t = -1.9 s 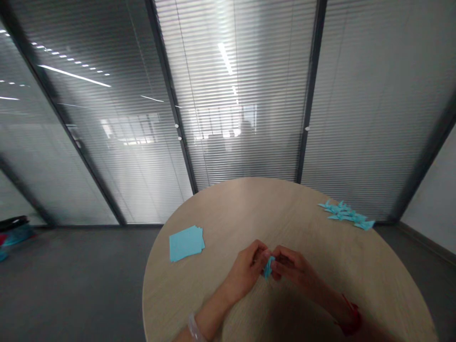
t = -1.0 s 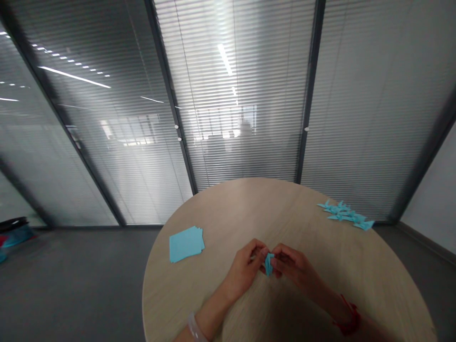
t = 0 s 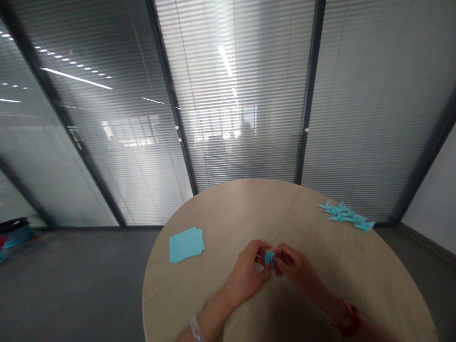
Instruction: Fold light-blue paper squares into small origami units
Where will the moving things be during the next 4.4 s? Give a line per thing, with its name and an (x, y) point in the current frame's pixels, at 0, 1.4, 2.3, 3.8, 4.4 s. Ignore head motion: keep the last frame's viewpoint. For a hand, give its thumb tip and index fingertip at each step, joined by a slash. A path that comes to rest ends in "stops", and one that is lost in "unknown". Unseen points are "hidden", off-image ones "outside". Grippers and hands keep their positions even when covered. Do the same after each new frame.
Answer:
left hand: (268, 267)/(272, 253) (268, 258)/(271, 244) (269, 256)/(274, 250) (268, 252)/(266, 251) (267, 247)/(265, 244)

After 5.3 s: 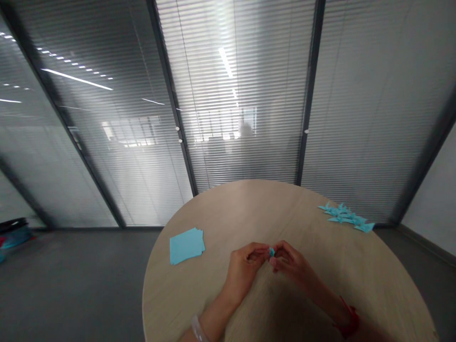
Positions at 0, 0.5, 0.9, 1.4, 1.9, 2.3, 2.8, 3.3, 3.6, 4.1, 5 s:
light-blue origami crane: (271, 252) (269, 251) (267, 251) (271, 252) (267, 252) (268, 252) (271, 250) (271, 268) (269, 269) (266, 267) (266, 264)
left hand: (270, 254)/(273, 251) (264, 254)/(266, 249) (260, 252)/(260, 250) (266, 252)/(264, 252) (261, 247)/(257, 244) (258, 247)/(256, 241) (261, 249)/(261, 244) (272, 261)/(275, 259) (271, 267)/(269, 261) (269, 263)/(268, 261) (274, 273)/(270, 268)
right hand: (271, 257)/(273, 257) (274, 252)/(271, 255) (274, 255)/(270, 255) (273, 256)/(274, 258) (272, 259)/(276, 270) (273, 261)/(276, 275) (280, 254)/(277, 264) (275, 267)/(276, 280) (273, 261)/(273, 267) (273, 263)/(270, 261) (273, 262)/(272, 266)

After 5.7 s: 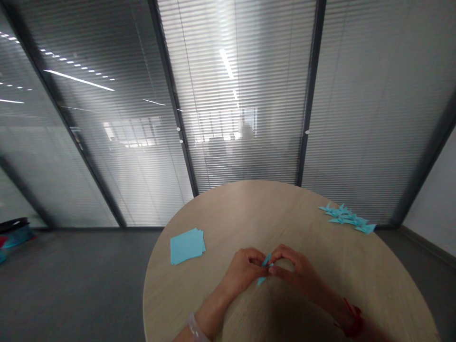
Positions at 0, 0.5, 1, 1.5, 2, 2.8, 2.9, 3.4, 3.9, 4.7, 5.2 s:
left hand: (271, 272)/(269, 272) (273, 268)/(270, 270) (276, 268)/(275, 272) (275, 269)/(275, 275) (275, 270)/(275, 276) (275, 264)/(272, 272) (274, 261)/(272, 271) (272, 255)/(269, 263) (272, 254)/(268, 263) (274, 256)/(269, 263) (269, 256)/(267, 261)
right hand: (270, 268)/(271, 268) (272, 260)/(273, 267) (275, 255)/(275, 265) (275, 261)/(273, 266) (275, 264)/(273, 267) (274, 262)/(273, 266) (274, 261)/(272, 265) (275, 256)/(273, 261) (274, 255)/(274, 258) (273, 256)/(275, 262) (273, 258)/(274, 263)

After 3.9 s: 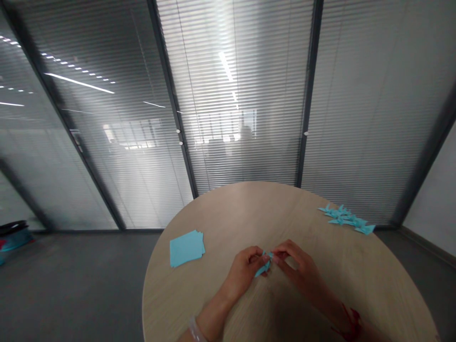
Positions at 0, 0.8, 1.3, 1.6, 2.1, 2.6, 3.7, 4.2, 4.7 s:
left hand: (272, 256)/(268, 265) (273, 257)/(269, 265) (268, 257)/(267, 263) (268, 256)/(267, 264) (271, 256)/(266, 264) (270, 258)/(267, 266) (278, 277)/(276, 261) (276, 276)/(271, 256) (268, 267)/(270, 272)
right hand: (274, 256)/(274, 260) (273, 258)/(274, 264) (273, 259)/(274, 265) (273, 257)/(274, 265) (270, 262)/(272, 271) (271, 261)/(277, 272) (273, 255)/(276, 259) (274, 256)/(278, 262) (274, 257)/(279, 264)

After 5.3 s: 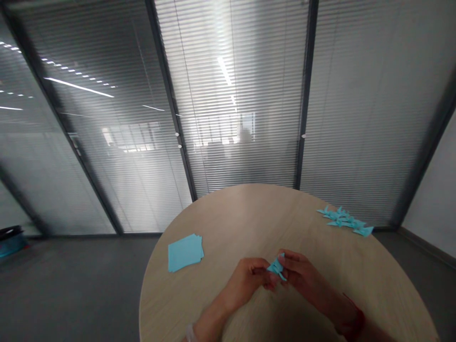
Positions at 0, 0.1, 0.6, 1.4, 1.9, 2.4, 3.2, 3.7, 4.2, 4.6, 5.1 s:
light-blue origami crane: (276, 269) (278, 270) (280, 271) (282, 265) (293, 243) (290, 241) (339, 234) (337, 236) (339, 225) (340, 230) (340, 230)
left hand: (279, 277)/(279, 284) (281, 279)/(281, 286) (281, 283)/(286, 286) (280, 278)/(265, 290) (261, 250)/(253, 286) (257, 245)/(251, 277) (260, 248)/(252, 277) (264, 250)/(254, 279) (265, 252)/(256, 282) (268, 266)/(267, 253) (275, 287)/(268, 261)
right hand: (278, 258)/(281, 270) (279, 259)/(283, 272) (283, 256)/(287, 274) (286, 252)/(291, 264) (297, 240)/(299, 245) (295, 236)/(296, 244) (345, 231)/(353, 242) (343, 234)/(350, 239) (345, 220)/(350, 228) (303, 251)/(301, 234) (277, 295)/(270, 268)

